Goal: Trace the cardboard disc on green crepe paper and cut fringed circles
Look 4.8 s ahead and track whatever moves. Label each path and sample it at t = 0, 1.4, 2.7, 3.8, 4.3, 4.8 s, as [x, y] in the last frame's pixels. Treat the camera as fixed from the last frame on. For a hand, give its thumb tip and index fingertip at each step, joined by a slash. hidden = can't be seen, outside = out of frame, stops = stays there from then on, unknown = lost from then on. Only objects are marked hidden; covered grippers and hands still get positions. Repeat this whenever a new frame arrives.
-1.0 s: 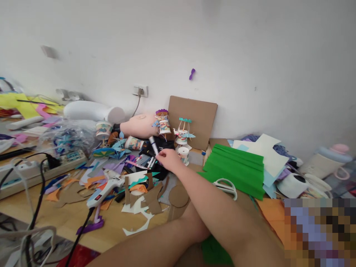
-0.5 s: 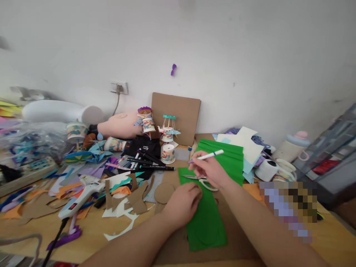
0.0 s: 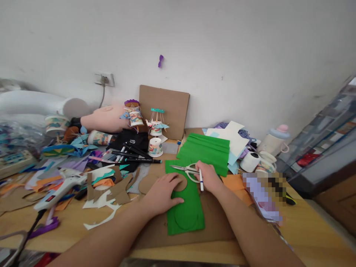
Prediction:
white marker pen: [201, 179] [217, 207] [208, 174] [216, 183] [216, 202] [225, 195]
white-handled scissors: [189, 171] [200, 168] stops
left hand: [181, 200]/[183, 182] [177, 204]/[194, 204] [187, 184]/[185, 193] [188, 191]/[190, 201] [184, 209]/[191, 204] [184, 210]/[191, 207]
right hand: [198, 176]/[198, 173] [203, 211]/[206, 212] [206, 163]/[202, 175] [198, 171]/[196, 179] [198, 197]/[208, 206] [205, 186]/[208, 195]

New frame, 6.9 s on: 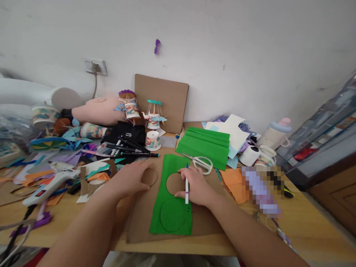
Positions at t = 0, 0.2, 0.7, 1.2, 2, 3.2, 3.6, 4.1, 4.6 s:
white marker pen: [187, 187] [186, 188] [213, 164] [188, 190] [188, 192] [204, 172] [175, 171] [171, 173] [183, 163]
brown cardboard disc: [176, 184] [176, 183] [205, 161] stops
brown cardboard disc: [149, 177] [149, 177] [177, 183] [179, 189] [176, 188] stops
left hand: [146, 185]/[153, 164] [145, 186]/[154, 170] [176, 175]/[177, 177] [177, 183]/[179, 182] [170, 187]/[178, 180] [182, 209]/[188, 191] [196, 210]/[189, 192] [196, 209]/[187, 194] [193, 208]/[186, 191]
right hand: [177, 195]/[183, 182] [176, 192]/[183, 183] [210, 159]/[216, 160] [178, 201]/[185, 188] [179, 201]/[184, 190] [189, 172]/[189, 175] [167, 180]/[170, 180] [166, 187]/[171, 183] [175, 173]/[179, 172]

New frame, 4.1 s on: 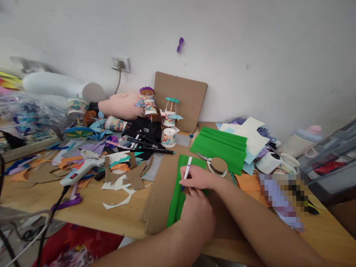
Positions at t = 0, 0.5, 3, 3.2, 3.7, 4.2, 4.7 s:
white marker pen: [187, 172] [198, 163] [215, 195] [219, 188] [222, 175] [202, 169] [200, 169]
left hand: [209, 211]/[200, 194] [207, 210]/[199, 191] [187, 187]/[195, 193] [188, 188]/[195, 193] [188, 199]/[195, 195] [191, 209]/[196, 191] [192, 209]/[195, 192]
right hand: [182, 184]/[186, 182] [190, 172]/[194, 172] [202, 195]/[205, 200] [208, 190]/[209, 194] [210, 170]/[208, 173] [191, 173]/[193, 174] [191, 174]/[194, 174]

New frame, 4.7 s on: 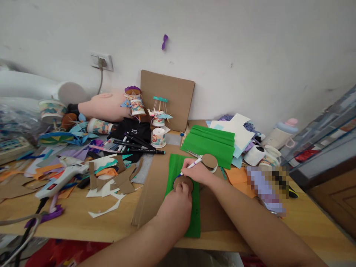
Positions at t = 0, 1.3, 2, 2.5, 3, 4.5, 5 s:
white marker pen: [191, 166] [212, 178] [220, 169] [217, 169] [220, 164] [203, 177] [194, 167]
brown cardboard disc: [183, 185] [183, 185] [185, 186] [150, 157] [157, 163] [155, 165] [155, 165]
left hand: [185, 207]/[188, 190] [181, 204]/[189, 191] [183, 196]/[189, 177] [155, 160]/[150, 150] [160, 167]/[158, 157] [186, 175]/[183, 179] [185, 178]/[185, 183]
right hand: [183, 173]/[185, 172] [200, 178]/[203, 181] [213, 164]/[211, 163] [209, 165]/[208, 164] [214, 162]/[212, 167] [203, 173]/[203, 178] [199, 173]/[196, 172]

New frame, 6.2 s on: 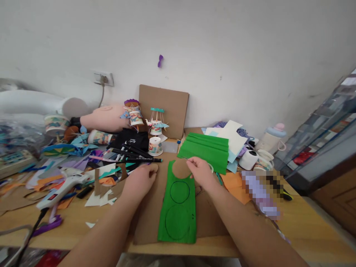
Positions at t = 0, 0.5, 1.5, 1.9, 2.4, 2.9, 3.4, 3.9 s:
brown cardboard disc: [181, 168] [179, 152] stops
brown cardboard disc: [152, 171] [166, 158] [174, 153] stops
green crepe paper strip: [179, 202] [179, 202] [191, 203] [192, 202] [176, 178] [169, 166] [167, 180] [164, 179]
white-handled scissors: [209, 168] [209, 168] [208, 166] [208, 165] [214, 161] [193, 183] [191, 181] [189, 183]
left hand: [154, 174]/[156, 175] [166, 164]/[165, 164] [182, 195]/[181, 170] [188, 191]/[181, 172] [178, 170]/[177, 169] [169, 162]/[167, 163] [177, 172]/[174, 176] [176, 169]/[174, 173]
right hand: [188, 161]/[185, 164] [178, 148]/[178, 146] unknown

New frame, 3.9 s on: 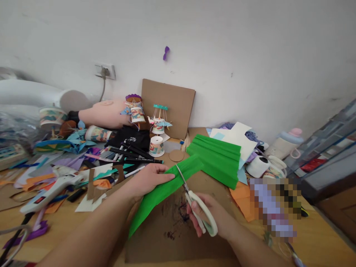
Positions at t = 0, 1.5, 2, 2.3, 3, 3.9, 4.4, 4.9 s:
green crepe paper strip: [165, 189] [163, 196] [173, 200] [194, 170] [185, 174] [166, 150] [177, 165] [176, 165]
white-handled scissors: [195, 201] [193, 199] [198, 181] [218, 169] [220, 172] [195, 198] stops
left hand: [179, 176]/[175, 180] [182, 178]/[177, 184] [184, 168]/[183, 171] [193, 188]/[188, 164] [175, 164]/[179, 166] [161, 150]/[161, 143] [172, 163]/[172, 159] [172, 162]/[172, 158]
right hand: [189, 201]/[189, 212] [190, 186]/[189, 205] [183, 184]/[190, 180] [202, 169]/[207, 173] [204, 172]/[210, 169] [192, 198]/[185, 201] [192, 205]/[183, 206] [191, 204]/[185, 207]

